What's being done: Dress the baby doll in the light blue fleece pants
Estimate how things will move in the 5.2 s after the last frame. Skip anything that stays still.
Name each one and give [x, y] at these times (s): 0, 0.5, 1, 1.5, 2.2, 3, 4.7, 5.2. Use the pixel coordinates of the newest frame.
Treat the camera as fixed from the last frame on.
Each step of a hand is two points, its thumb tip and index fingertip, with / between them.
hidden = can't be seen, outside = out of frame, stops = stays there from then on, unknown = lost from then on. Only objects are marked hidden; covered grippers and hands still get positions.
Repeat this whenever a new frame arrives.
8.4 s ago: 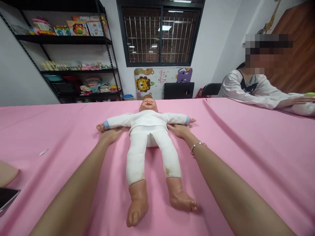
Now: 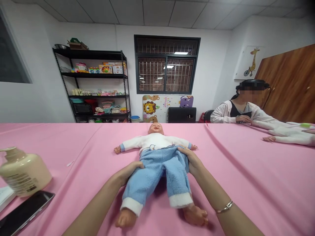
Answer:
light blue fleece pants: [159, 170] [158, 181] [158, 184] [161, 188] [160, 179] [167, 177] [163, 176] [162, 175]
left hand: [145, 166]/[148, 170] [157, 168]/[158, 155] [151, 172]/[154, 180] [163, 183]/[163, 187] [167, 151]/[166, 153] [172, 164]/[170, 150] [165, 154]/[166, 155] [160, 154]/[161, 152]
right hand: [177, 148]/[176, 146] [169, 159]/[160, 157] unknown

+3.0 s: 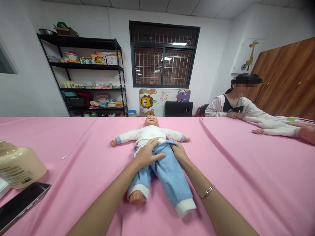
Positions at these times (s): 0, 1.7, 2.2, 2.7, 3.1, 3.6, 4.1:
light blue fleece pants: [160, 167] [156, 166] [156, 166] [156, 162] [154, 166] [154, 167] [154, 164]
left hand: [165, 155]/[163, 142] [159, 147]/[159, 147] [154, 146]/[155, 145] [142, 145]/[142, 142] [140, 147]/[140, 148] [139, 148]/[146, 141] [139, 145]/[140, 143]

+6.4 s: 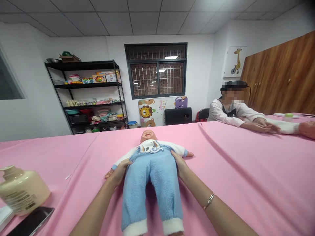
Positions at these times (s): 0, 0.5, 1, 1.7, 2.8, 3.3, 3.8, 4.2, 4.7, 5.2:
baby doll in white top: [150, 157] [150, 153] [151, 160] [152, 164] stops
light blue fleece pants: [151, 177] [152, 173] [152, 182] [155, 185] [156, 184] [157, 186] stops
left hand: [134, 163]/[134, 165] [134, 157]/[137, 165] [133, 158]/[137, 158] [134, 157]/[130, 153] [140, 159]/[137, 149] [134, 156]/[134, 153] [134, 155]/[135, 154] [135, 157]/[136, 157] [128, 154]/[126, 153] [129, 153]/[127, 153]

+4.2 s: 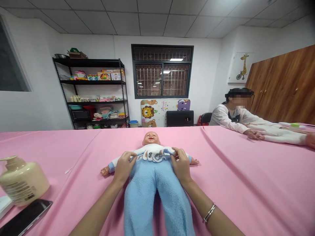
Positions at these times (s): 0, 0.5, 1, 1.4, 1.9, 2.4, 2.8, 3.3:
left hand: [136, 156]/[137, 156] [129, 152]/[127, 151] [130, 151]/[129, 151] [130, 152]/[131, 149] [132, 155]/[134, 155] [137, 152]/[137, 155] [136, 151]/[136, 158] [139, 160]/[140, 160]

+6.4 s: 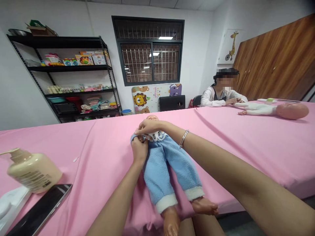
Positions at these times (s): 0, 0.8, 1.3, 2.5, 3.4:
baby doll in white top: [159, 146] [153, 142] [156, 142] stops
left hand: [146, 139]/[144, 135] [121, 136]/[119, 135] [115, 144]/[104, 140] [171, 135]/[171, 135] [169, 130]/[171, 120]
right hand: [135, 136]/[142, 136] [139, 124]/[143, 120] [158, 124]/[159, 118] [176, 135]/[176, 131] [180, 127]/[183, 118]

